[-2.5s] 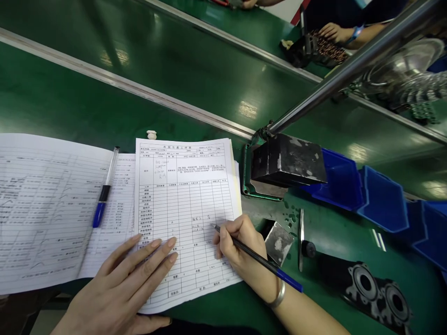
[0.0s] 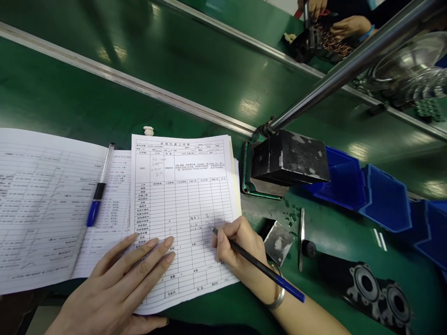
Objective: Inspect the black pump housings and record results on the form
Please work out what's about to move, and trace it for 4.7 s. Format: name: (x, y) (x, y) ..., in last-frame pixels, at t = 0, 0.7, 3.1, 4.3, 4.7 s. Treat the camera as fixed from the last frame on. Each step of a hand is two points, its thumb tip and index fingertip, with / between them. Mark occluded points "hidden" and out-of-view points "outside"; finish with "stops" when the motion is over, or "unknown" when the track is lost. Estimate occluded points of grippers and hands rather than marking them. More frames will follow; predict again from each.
inspection form sheet: (184, 220) (184, 220) hidden hidden outside
dark ballpoint pen with blue cap: (258, 264) (258, 260) hidden outside outside

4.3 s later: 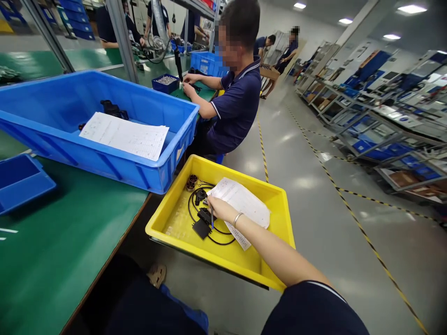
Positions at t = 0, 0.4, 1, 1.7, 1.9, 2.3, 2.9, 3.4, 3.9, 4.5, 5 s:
inspection form sheet: (241, 207) (162, 225) stops
dark ballpoint pen with blue cap: (212, 215) (202, 208) (118, 242) hidden hidden hidden hidden hidden hidden hidden hidden
pair of metal rotors with white impellers: hidden (207, 199) (149, 222) outside outside outside outside outside outside outside outside

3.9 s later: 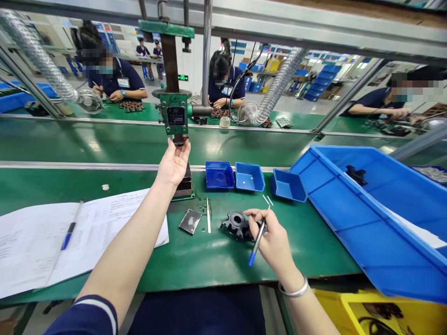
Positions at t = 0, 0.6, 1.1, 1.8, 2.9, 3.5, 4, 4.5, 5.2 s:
dark ballpoint pen with blue cap: (258, 237) (265, 244) (273, 246) (261, 237) hidden (96, 201) stops
round black press die: (179, 141) (182, 157) (175, 143) (180, 142) stops
flat black metal plate: (190, 221) (190, 221) (190, 221) (190, 221) (190, 221) (192, 219) (149, 196) (154, 178) (151, 178)
metal tweezers: (208, 215) (208, 215) (208, 215) (208, 215) (208, 215) (207, 223) (230, 183) (237, 175) (235, 176)
left hand: (169, 140)/(179, 137) (177, 153)/(181, 154) (188, 147)/(180, 142) (193, 174)/(183, 168) unknown
right hand: (251, 220)/(256, 223) (257, 223)/(264, 229) (261, 225)/(268, 230) (253, 221)/(256, 222) (213, 211)/(215, 212) (207, 213)/(210, 214) (227, 183)/(224, 186) (226, 172)/(227, 177) (227, 169)/(226, 173)

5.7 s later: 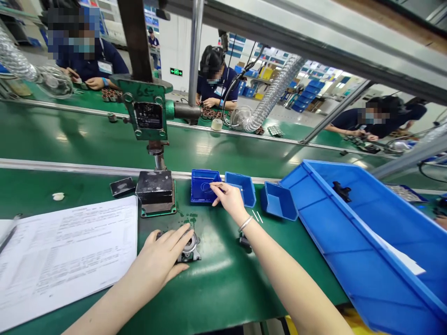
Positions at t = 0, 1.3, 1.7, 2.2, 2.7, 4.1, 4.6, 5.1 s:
metal tweezers: (223, 189) (221, 183) (198, 246) (181, 253) (188, 244) (180, 244) (178, 239) (176, 236)
thin translucent O-ring: hidden (203, 186) (187, 205) (158, 241) (160, 238) stops
left hand: (183, 259)/(194, 233) (158, 269)/(156, 230) (152, 263)/(148, 227) (148, 262)/(156, 243) (146, 265)/(156, 251) (147, 264)/(153, 251) (146, 261)/(150, 250) (146, 260)/(150, 250)
right hand: (212, 186)/(209, 189) (220, 179)/(218, 183) (195, 246)/(182, 245) (182, 256)/(168, 254) (196, 245)/(187, 241) (185, 244)/(176, 241) (179, 240)/(171, 238) (177, 236)/(169, 235)

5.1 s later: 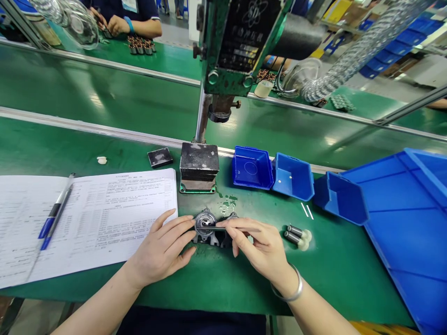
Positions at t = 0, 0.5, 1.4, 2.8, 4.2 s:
metal tweezers: (229, 229) (233, 218) (301, 193) (294, 227) (278, 252)
thin translucent O-ring: (251, 168) (251, 168) (251, 168) (247, 206) (235, 230)
left hand: (191, 243)/(196, 235) (191, 243)/(197, 236) (194, 244)/(202, 237) (209, 256)/(213, 232) (221, 264)/(234, 242)
right hand: (231, 230)/(222, 228) (234, 219)/(226, 220) (301, 193)/(291, 191) (312, 231)/(305, 228) (288, 256)/(281, 255)

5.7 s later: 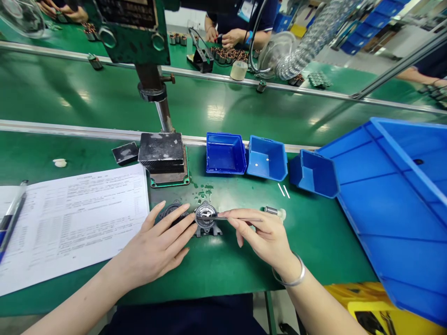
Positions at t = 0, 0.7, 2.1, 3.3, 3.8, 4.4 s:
metal tweezers: (234, 219) (226, 221) (233, 211) (238, 204) (233, 202) (231, 205)
left hand: (188, 246)/(199, 228) (188, 247)/(199, 229) (188, 244)/(200, 228) (197, 244)/(203, 214) (199, 243)/(203, 213) (193, 242)/(197, 216)
right hand: (234, 221)/(224, 219) (231, 222)/(222, 222) (234, 214)/(227, 212) (244, 202)/(238, 202) (240, 200)/(235, 201) (234, 204)/(229, 204)

